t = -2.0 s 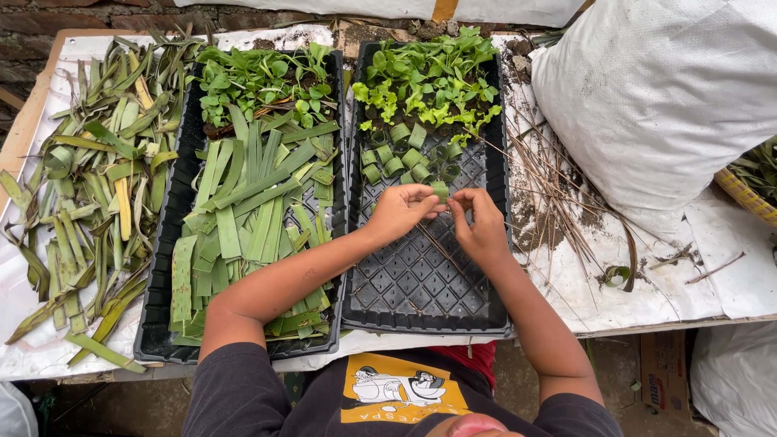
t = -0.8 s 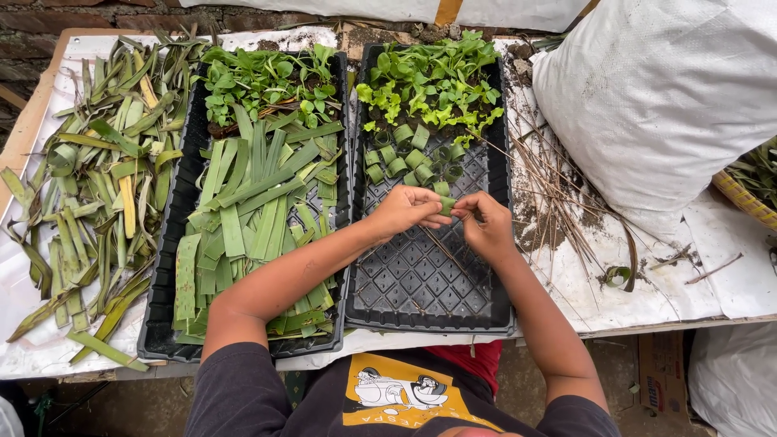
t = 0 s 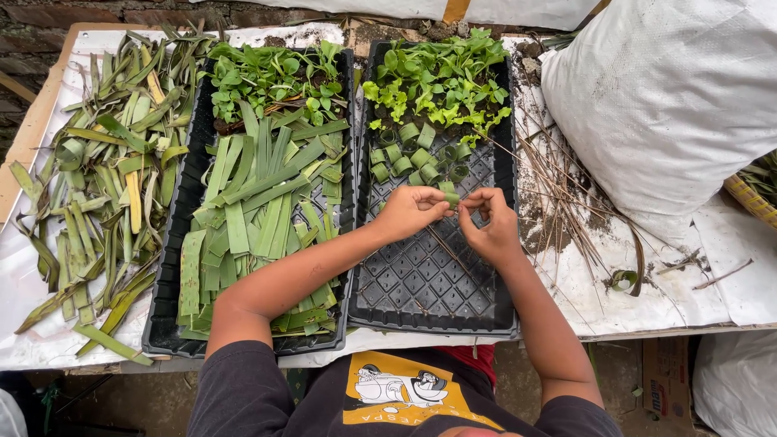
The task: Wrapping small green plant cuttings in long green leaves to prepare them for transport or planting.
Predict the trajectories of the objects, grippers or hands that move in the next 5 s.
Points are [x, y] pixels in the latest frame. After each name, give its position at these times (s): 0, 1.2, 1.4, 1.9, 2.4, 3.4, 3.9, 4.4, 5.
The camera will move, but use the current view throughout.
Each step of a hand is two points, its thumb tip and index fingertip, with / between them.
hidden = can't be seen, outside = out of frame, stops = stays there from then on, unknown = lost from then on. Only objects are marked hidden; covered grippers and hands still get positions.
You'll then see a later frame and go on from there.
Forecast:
rolled green leaf ring: [452, 200] [451, 198] [448, 190] [451, 199] [453, 198] [390, 208] stops
thin brown stick: [465, 206] [472, 207] [463, 206] [466, 211] [477, 202] [485, 202] [483, 201] [487, 195] [492, 198]
left hand: [450, 206]/[454, 197] [451, 201]/[453, 197] [446, 199]/[448, 193] [451, 202]/[453, 197] [448, 200]/[455, 193] [402, 166]/[408, 163] [299, 202]/[291, 186] [319, 256]/[313, 205] [285, 203]/[275, 201]
right hand: [459, 209]/[469, 201] [468, 197]/[463, 197] [473, 200]/[463, 197] [472, 202]/[474, 210] [472, 200]/[474, 190] [478, 197]/[477, 187] [473, 196]/[469, 190] [479, 189]/[474, 184] [483, 192]/[481, 187]

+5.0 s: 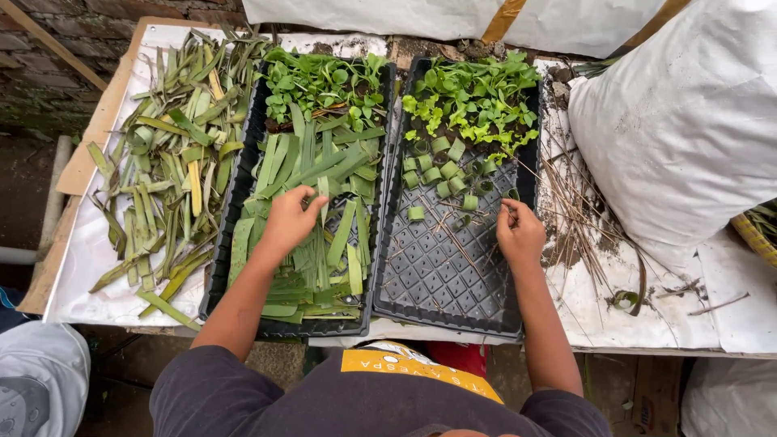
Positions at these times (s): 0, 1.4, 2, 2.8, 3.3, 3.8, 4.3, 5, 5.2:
green leaf strip: [322, 192] [344, 171] [456, 205] [479, 207] [474, 208] [461, 216] [464, 219] [467, 207] [467, 205]
thin brown stick: [510, 215] [494, 222] hidden hidden hidden hidden hidden hidden hidden
left hand: [327, 203]/[317, 200] [342, 173]/[342, 178] [434, 189]/[456, 192] [477, 210]/[484, 215] [477, 214]/[479, 220] [473, 207]/[470, 214] [464, 213]/[474, 213] [466, 204]/[471, 205] [469, 205]/[475, 205]
right hand: [503, 208]/[501, 203] [485, 215]/[481, 210] [458, 211]/[454, 207] [490, 195]/[482, 192] [485, 207]/[479, 188] [467, 210]/[468, 202] [470, 217]/[464, 223] [466, 222]/[458, 234] [462, 225]/[458, 234]

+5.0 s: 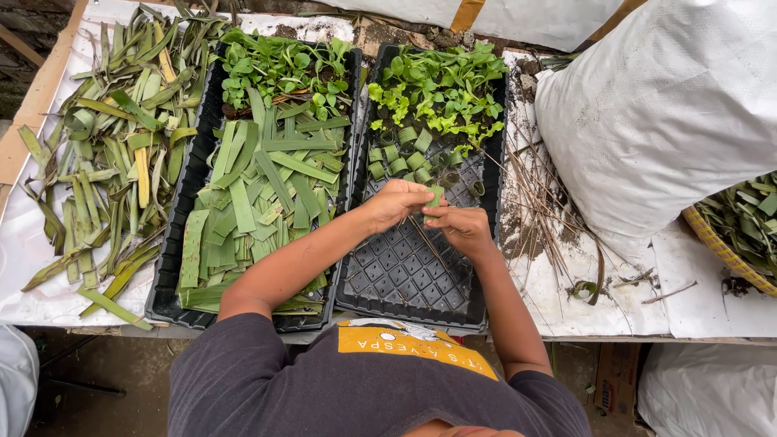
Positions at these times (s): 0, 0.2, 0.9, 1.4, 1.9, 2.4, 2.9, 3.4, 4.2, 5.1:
left hand: [434, 195]/[439, 196] [436, 196]/[442, 197] [440, 199]/[456, 200] [436, 206]/[454, 206] [434, 200]/[451, 202] [428, 200]/[450, 211] [429, 203]/[437, 184] [430, 198]/[437, 197] [431, 198]/[434, 190] [437, 210]/[443, 184]
right hand: [433, 214]/[425, 226] [429, 216]/[424, 226] [447, 204]/[448, 205] [453, 204]/[454, 205] [449, 204]/[449, 210] [452, 210]/[449, 220] [456, 205]/[454, 213] [438, 209]/[443, 211] [436, 205]/[441, 206] [443, 199]/[445, 206]

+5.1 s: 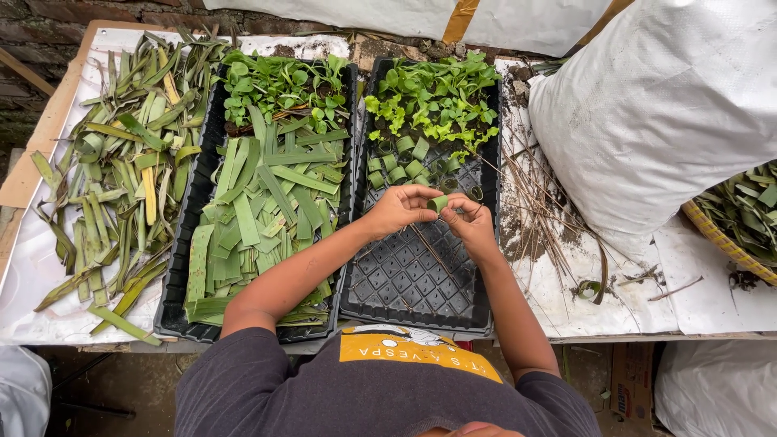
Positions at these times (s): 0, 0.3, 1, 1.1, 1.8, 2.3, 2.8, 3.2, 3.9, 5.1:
left hand: [436, 215]/[442, 190] [433, 199]/[431, 189] stops
right hand: [442, 204]/[445, 211] [449, 200]/[451, 203] [450, 202]/[447, 189] [448, 209]/[450, 186] [436, 213]/[438, 192] [444, 205]/[453, 183] [449, 203]/[437, 191] [446, 202]/[439, 188] [440, 203]/[438, 197] [437, 208]/[438, 207]

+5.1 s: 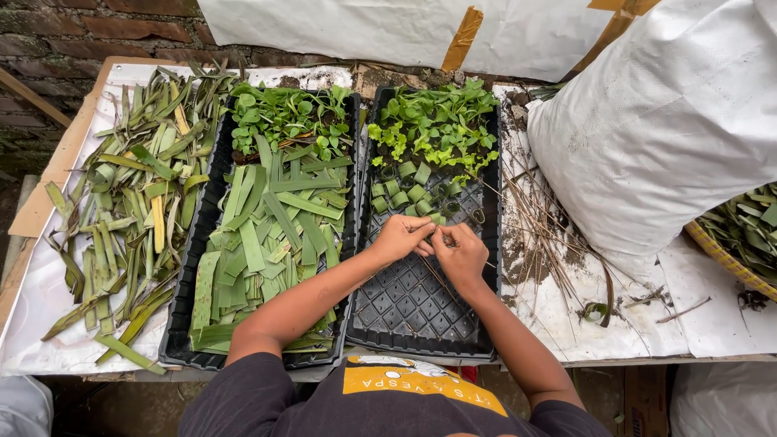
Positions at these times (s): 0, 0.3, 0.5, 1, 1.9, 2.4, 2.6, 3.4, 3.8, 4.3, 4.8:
thin brown stick: [450, 244] [468, 251] [452, 237] [457, 233] hidden hidden hidden hidden hidden hidden hidden
left hand: [434, 225]/[434, 216] [431, 224]/[430, 216] [430, 223]/[430, 214] [431, 228]/[429, 217] [428, 226]/[434, 218] [436, 231]/[438, 224] [437, 230]/[442, 231] [432, 226]/[438, 225] [435, 228]/[435, 223] [434, 226]/[440, 223] [435, 225]/[442, 227]
right hand: [438, 233]/[438, 232] [435, 232]/[436, 233] [432, 229]/[431, 228] [439, 225]/[441, 224] [436, 231]/[433, 224] [445, 226]/[440, 228] [446, 226]/[441, 227] [439, 230]/[438, 231] [439, 232]/[434, 237] [437, 239]/[449, 214] [436, 239]/[440, 220]

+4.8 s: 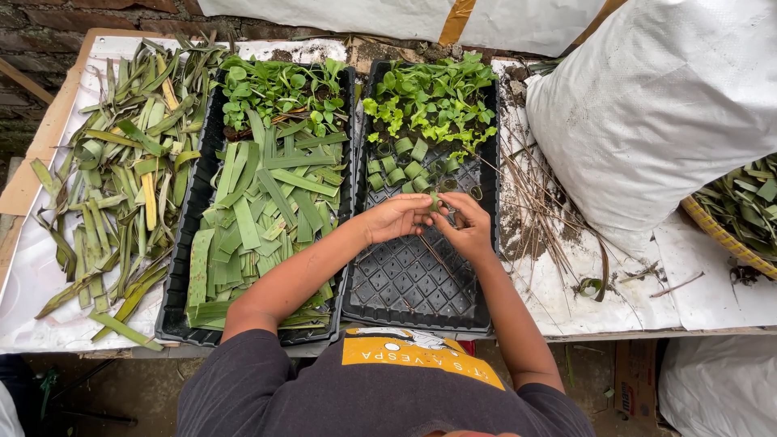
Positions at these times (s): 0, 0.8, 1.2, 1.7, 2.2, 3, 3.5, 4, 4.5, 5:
green leaf strip: [435, 203] [437, 194] [438, 201] [437, 224] [437, 202] [438, 200] [438, 207] [436, 200] stops
left hand: [434, 199]/[441, 201] [432, 195]/[437, 192] [433, 202]/[440, 203] [438, 219]/[444, 224] [434, 200]/[434, 194] [436, 205]/[436, 197] [436, 211]/[441, 209] [427, 194]/[427, 195] [434, 202]/[434, 200] [437, 206]/[437, 198]
right hand: [435, 213]/[440, 193] [437, 203]/[443, 197] [436, 212]/[446, 196] [439, 227]/[438, 210] [433, 215]/[441, 211] [439, 212]/[440, 213] [442, 213]/[449, 198] [443, 208]/[444, 203] stops

